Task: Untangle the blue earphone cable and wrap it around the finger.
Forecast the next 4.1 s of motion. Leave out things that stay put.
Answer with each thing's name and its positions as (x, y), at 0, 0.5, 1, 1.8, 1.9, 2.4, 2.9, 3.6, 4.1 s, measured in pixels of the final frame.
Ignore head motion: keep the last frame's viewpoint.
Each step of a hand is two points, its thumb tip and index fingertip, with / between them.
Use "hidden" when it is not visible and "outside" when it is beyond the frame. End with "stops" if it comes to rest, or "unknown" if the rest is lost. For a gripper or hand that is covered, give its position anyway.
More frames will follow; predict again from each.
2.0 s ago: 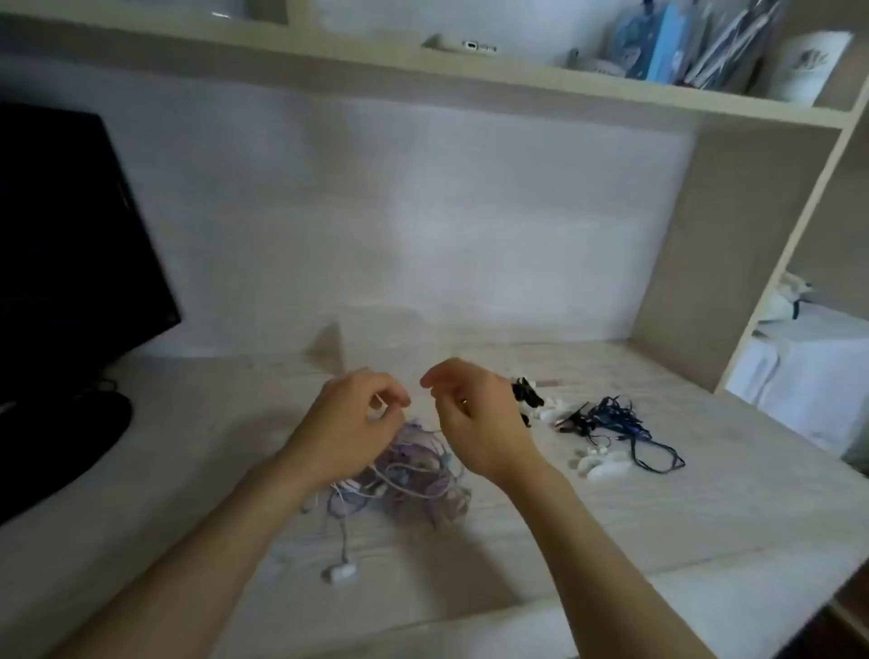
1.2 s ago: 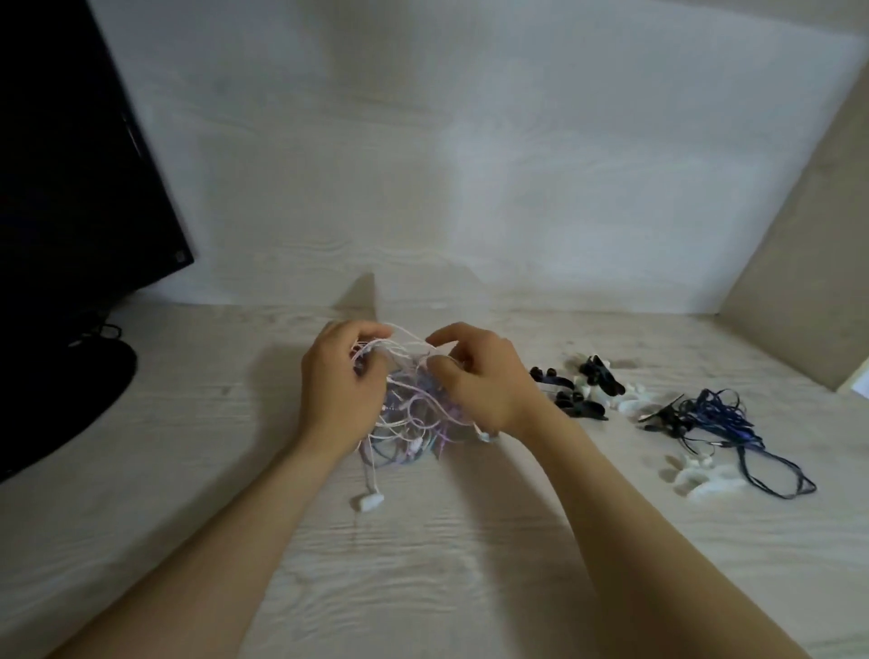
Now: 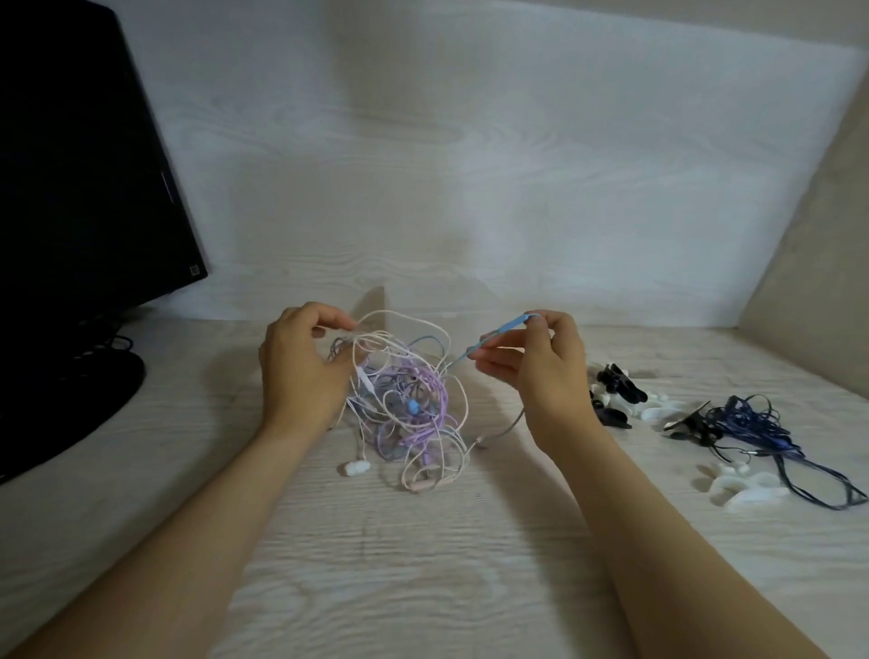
light blue earphones: (441, 374) (480, 335) (450, 368) (424, 358) (429, 349) (461, 376) (443, 380) (455, 359) (482, 362)
tangle of white and purple earphones: (405, 404) (423, 415) (390, 382) (369, 365) (372, 369) (373, 374) (382, 361) (394, 375) (393, 383)
left hand: (365, 346)/(354, 326) (478, 439)/(451, 396) (386, 384)/(406, 355) (341, 360)/(360, 300) (333, 372)/(375, 329) (356, 389)/(385, 371) (376, 387)/(374, 361) (363, 353)/(343, 340) (339, 389)/(363, 338)
right hand: (540, 320)/(523, 321) (531, 316)/(518, 312) (507, 370)/(472, 365) (456, 341)/(451, 348) (477, 325)/(469, 333) (538, 316)/(519, 314) (456, 394)/(460, 376) (536, 311)/(525, 317) (580, 309)/(559, 310)

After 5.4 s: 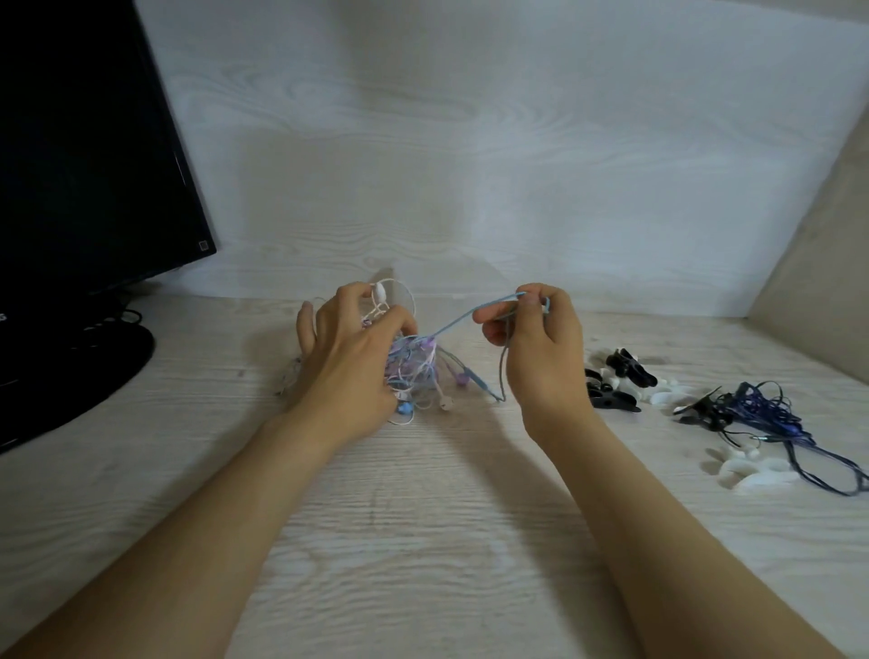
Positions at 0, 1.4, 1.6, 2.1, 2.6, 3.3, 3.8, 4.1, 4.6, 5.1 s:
light blue earphones: (478, 340) (459, 347) (473, 333) (495, 327) (490, 326) (497, 338) (514, 335) (530, 332) (509, 347) (467, 381)
tangle of white and purple earphones: (401, 361) (397, 360) (398, 353) (420, 371) (415, 371) (419, 383) (412, 384) (414, 382) (399, 378) (388, 396)
left hand: (385, 392)/(411, 335) (353, 377)/(392, 326) (351, 367)/(386, 319) (446, 351)/(451, 333) (416, 345)/(424, 329) (450, 350)/(454, 361) (445, 363)/(433, 374) (425, 368)/(459, 349) (372, 388)/(418, 357) (382, 321)/(394, 339)
right hand: (534, 295)/(515, 296) (480, 324)/(476, 337) (526, 296)/(511, 304) (531, 294)/(513, 299) (531, 300)/(511, 303) (527, 310)/(514, 302) (542, 304)/(536, 297) (592, 283)/(582, 285) (543, 290)/(529, 295) (515, 359)/(524, 369)

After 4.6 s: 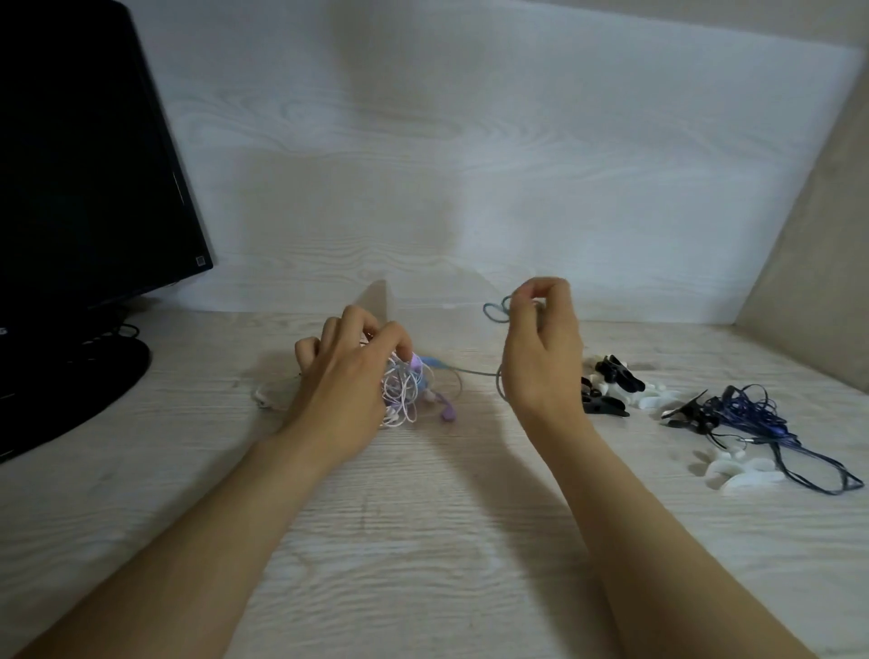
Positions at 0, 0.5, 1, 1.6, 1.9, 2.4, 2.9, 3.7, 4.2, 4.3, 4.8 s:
light blue earphones: (497, 353) (458, 388) (416, 381) (482, 378) (493, 387) (493, 400) (497, 411) (470, 390) (457, 388) stops
tangle of white and purple earphones: (391, 386) (370, 400) (369, 408) (362, 380) (362, 365) (363, 358) (302, 366) (305, 362) (269, 373) stops
left hand: (365, 396)/(409, 365) (373, 330)/(385, 347) (404, 373)/(411, 380) (432, 372)/(399, 345) (407, 365)/(372, 336) (363, 356)/(355, 352) (401, 376)/(408, 359) (351, 365)/(341, 364) (398, 357)/(413, 346) (417, 352)/(420, 358) (395, 380)/(427, 359)
right hand: (528, 297)/(514, 303) (504, 366)/(514, 375) (443, 379)/(430, 377) (500, 299)/(478, 308) (541, 297)/(526, 292) (546, 331)/(527, 303) (545, 316)/(544, 319) (474, 336)/(465, 335) (446, 323)/(452, 333) stops

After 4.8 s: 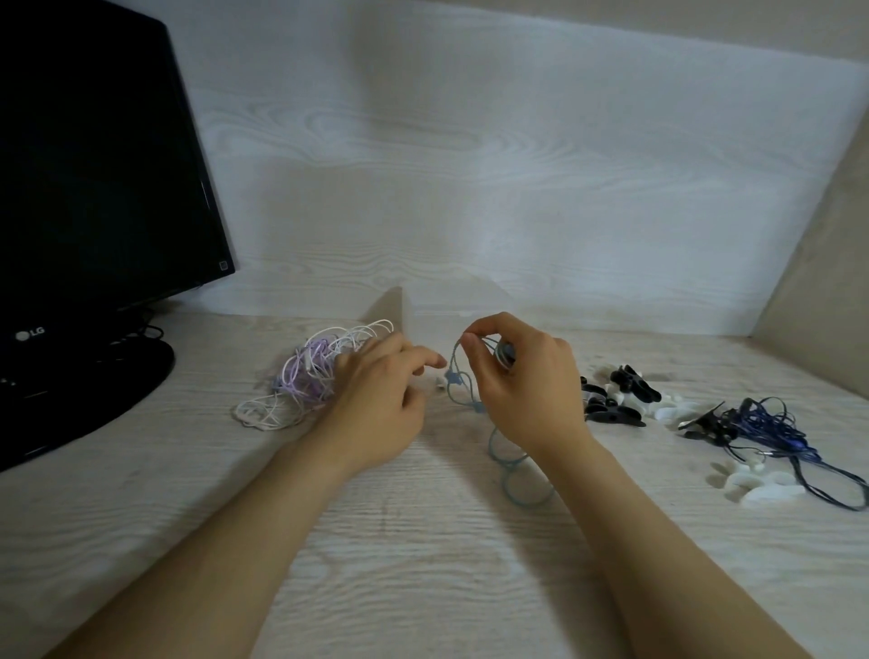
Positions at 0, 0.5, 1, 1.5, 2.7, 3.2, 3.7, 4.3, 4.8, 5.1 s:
light blue earphones: (475, 397) (489, 406) (505, 411) (514, 360) (463, 409) (416, 365) (413, 363) (446, 365) (416, 364) (421, 366)
left hand: (414, 385)/(445, 365) (440, 343)/(448, 357) (393, 320)/(386, 356) (375, 322)/(355, 352) (444, 323)/(438, 360) (423, 318)/(447, 333) (417, 345)/(430, 332) (450, 323)/(459, 387) (421, 317)/(449, 329) (415, 324)/(435, 331)
right hand: (468, 335)/(469, 344) (479, 320)/(466, 318) (548, 302)/(518, 330) (576, 351)/(565, 330) (474, 349)/(466, 371) (446, 362)/(444, 392) (421, 388)/(439, 419) (465, 327)/(449, 347) (446, 371)/(437, 388) (432, 391)/(450, 424)

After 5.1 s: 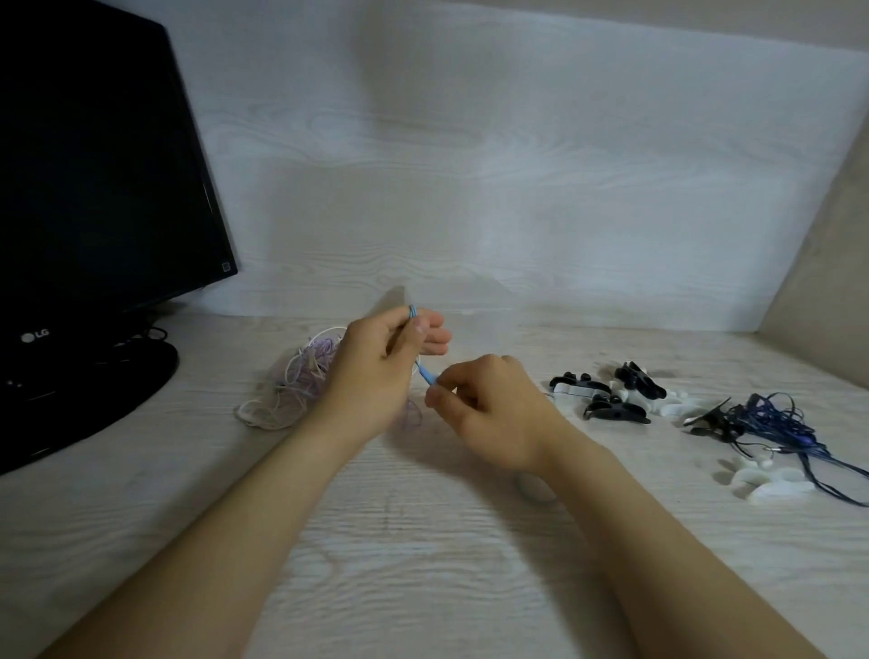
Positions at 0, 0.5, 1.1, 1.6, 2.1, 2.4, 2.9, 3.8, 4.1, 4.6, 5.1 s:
light blue earphones: (422, 364) (436, 367) (420, 334) (486, 377) (435, 356) (428, 349) (465, 377) (453, 325) (446, 315) (456, 343) (448, 332)
left hand: (416, 322)/(436, 328) (441, 353)/(446, 389) (428, 346)/(450, 324) (437, 370)/(464, 389) (434, 332)/(469, 340) (421, 321)/(446, 317) (435, 350)/(441, 384) (441, 294)/(472, 297) (443, 315)/(463, 331) (461, 325)/(476, 353) (443, 298)/(474, 309)
right hand: (434, 388)/(452, 422) (458, 329)/(459, 342) (442, 387)/(450, 417) (487, 310)/(478, 348) (456, 340)/(466, 383) (436, 395)/(438, 410) (460, 342)/(450, 360) (457, 346)/(470, 365) (461, 344)/(454, 363) (478, 309)/(474, 311) (469, 341)/(462, 364)

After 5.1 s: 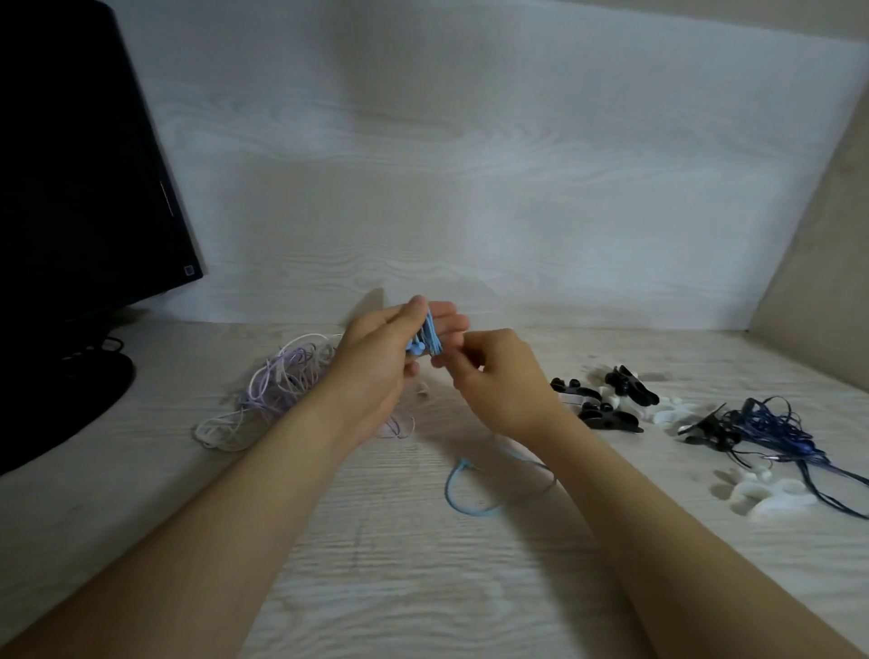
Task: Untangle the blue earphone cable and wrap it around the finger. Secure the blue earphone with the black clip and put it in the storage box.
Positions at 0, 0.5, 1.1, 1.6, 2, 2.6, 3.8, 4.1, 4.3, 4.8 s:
light blue earphones: (426, 340) (435, 357) (435, 344) (444, 334) (459, 348) (419, 323) (430, 351) (413, 347) (410, 345) (456, 355)
left hand: (420, 303)/(454, 315) (428, 329)/(456, 365) (435, 312)/(470, 332) (436, 332)/(448, 360) (457, 327)/(483, 362) (409, 304)/(430, 303) (434, 337)/(436, 354) (401, 325)/(400, 350) (397, 323)/(397, 350) (438, 334)/(467, 353)
right hand: (450, 348)/(442, 373) (461, 322)/(457, 360) (465, 341)/(462, 367) (471, 313)/(465, 352) (481, 310)/(474, 353) (444, 363)/(428, 381) (460, 315)/(444, 330) (435, 350)/(428, 352) (430, 346)/(429, 357) (477, 332)/(486, 364)

